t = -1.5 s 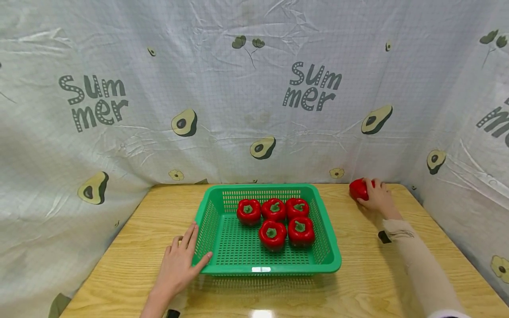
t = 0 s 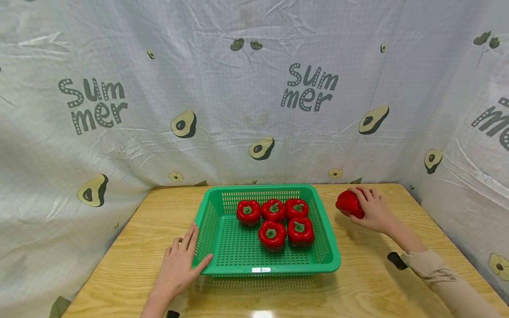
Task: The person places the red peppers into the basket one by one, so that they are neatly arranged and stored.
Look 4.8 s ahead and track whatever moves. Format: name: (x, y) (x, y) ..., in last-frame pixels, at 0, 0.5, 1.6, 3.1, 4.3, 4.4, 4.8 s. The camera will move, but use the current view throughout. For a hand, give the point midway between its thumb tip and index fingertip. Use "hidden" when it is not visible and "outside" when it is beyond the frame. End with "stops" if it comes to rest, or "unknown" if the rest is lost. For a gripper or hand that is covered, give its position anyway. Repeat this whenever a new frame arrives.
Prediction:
red bell pepper: (349, 203) (340, 207) (314, 212) (250, 230) (244, 234) stops
right hand: (346, 203) (336, 206) (305, 211) (238, 230) (232, 238) stops

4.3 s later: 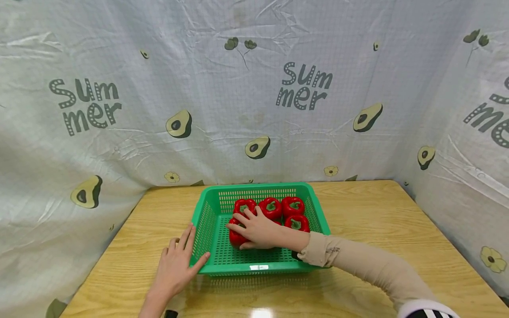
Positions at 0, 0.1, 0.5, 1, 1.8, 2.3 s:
right hand: (229, 237) (229, 237) (230, 236) (231, 233) (232, 237) (248, 233)

